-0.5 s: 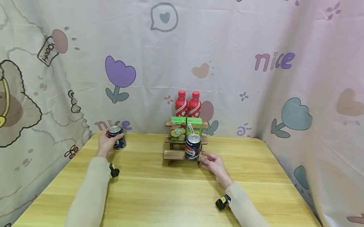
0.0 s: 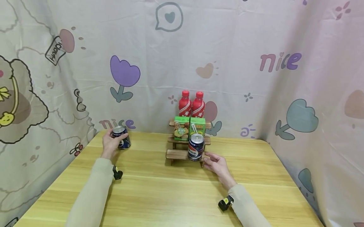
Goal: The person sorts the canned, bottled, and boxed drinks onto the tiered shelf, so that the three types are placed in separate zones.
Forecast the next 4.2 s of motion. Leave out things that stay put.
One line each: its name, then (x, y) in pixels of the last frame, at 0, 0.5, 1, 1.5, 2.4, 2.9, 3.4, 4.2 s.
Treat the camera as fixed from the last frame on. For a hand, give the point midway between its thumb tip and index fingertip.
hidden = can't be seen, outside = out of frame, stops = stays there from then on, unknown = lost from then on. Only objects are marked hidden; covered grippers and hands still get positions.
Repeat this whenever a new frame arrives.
blue Pepsi can: (121, 137) (129, 138) (136, 140) (145, 140) (159, 143) (165, 145) (171, 147) hidden
left hand: (115, 131) (122, 130) (131, 131) (142, 132) (156, 135) (162, 137) (169, 140) unknown

